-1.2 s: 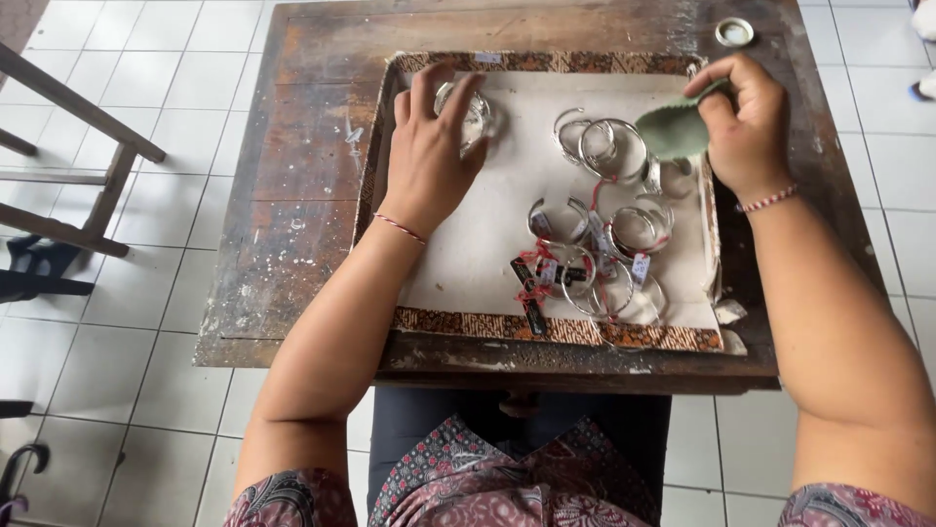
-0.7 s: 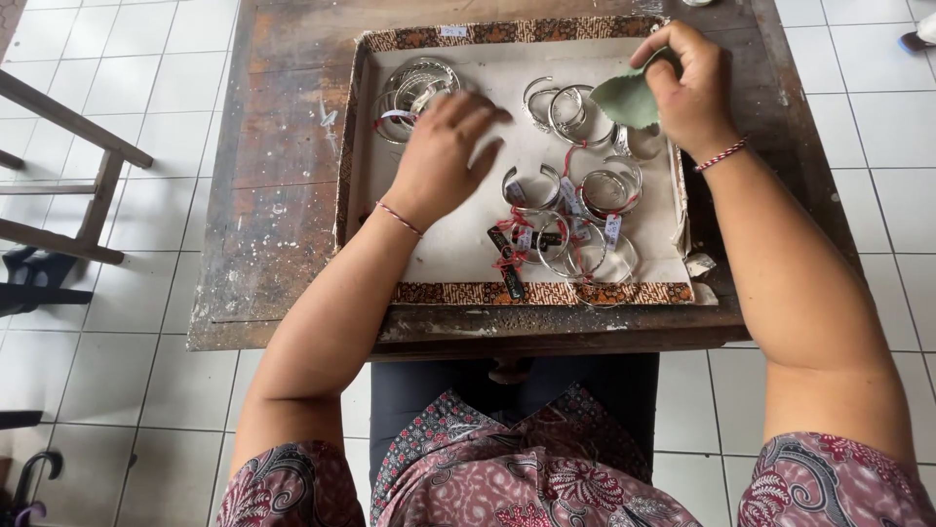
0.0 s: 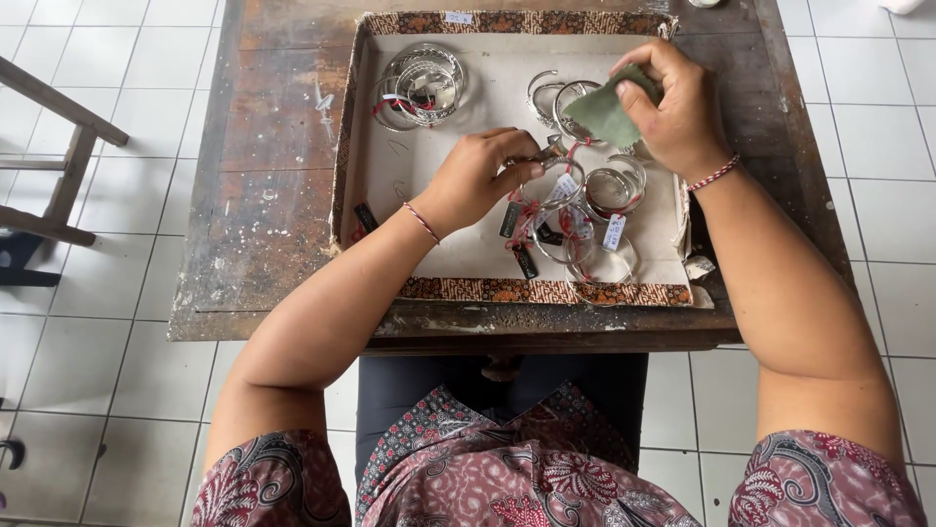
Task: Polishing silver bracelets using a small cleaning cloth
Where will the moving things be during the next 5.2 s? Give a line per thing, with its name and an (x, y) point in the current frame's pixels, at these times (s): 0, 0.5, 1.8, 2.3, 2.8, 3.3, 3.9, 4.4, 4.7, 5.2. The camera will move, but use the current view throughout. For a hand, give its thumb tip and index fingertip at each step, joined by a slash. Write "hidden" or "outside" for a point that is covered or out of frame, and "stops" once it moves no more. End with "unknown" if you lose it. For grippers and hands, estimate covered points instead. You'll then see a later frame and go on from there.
small green cleaning cloth: (605, 111) (599, 154) (597, 132) (556, 172) (567, 195) (566, 204) (563, 184) (558, 188) (560, 179) (556, 191)
left hand: (540, 170)/(532, 169) (532, 157)/(532, 152) (542, 158)/(549, 165) (542, 164)/(541, 167) (546, 175)/(546, 177) (548, 169)/(540, 188) (543, 155)/(557, 179) (547, 163)/(536, 192) (532, 137)/(533, 172) (543, 158)/(529, 188)
right hand: (622, 85)/(616, 77) (571, 161)/(569, 151) (614, 103)/(602, 85) (546, 169)/(557, 166) (547, 180)/(564, 195) (545, 187)/(554, 197) (554, 169)/(555, 190) (555, 179)/(553, 191) (555, 174)/(552, 183) (546, 175)/(543, 190)

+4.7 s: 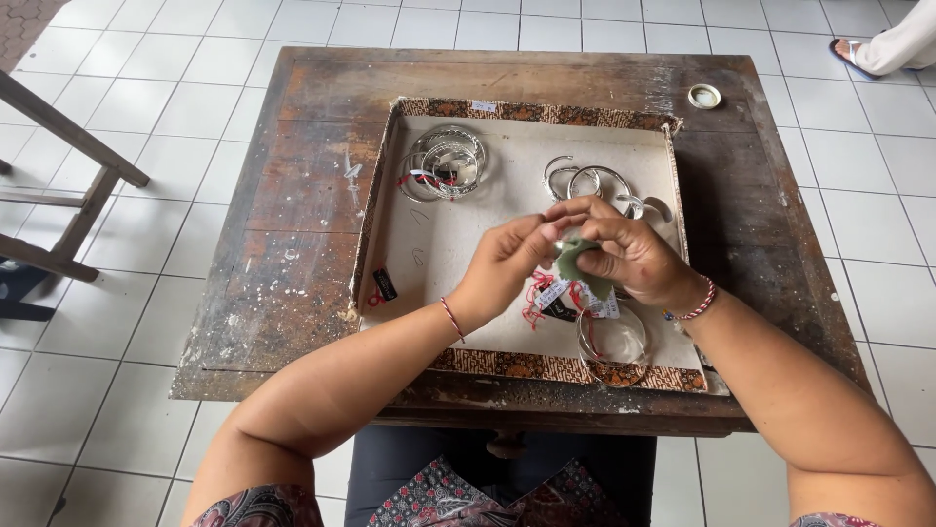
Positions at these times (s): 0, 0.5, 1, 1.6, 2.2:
left hand: (555, 223)/(553, 255) (564, 244)/(549, 270) (568, 241)/(551, 271) (555, 236)/(549, 267) (541, 222)/(548, 252)

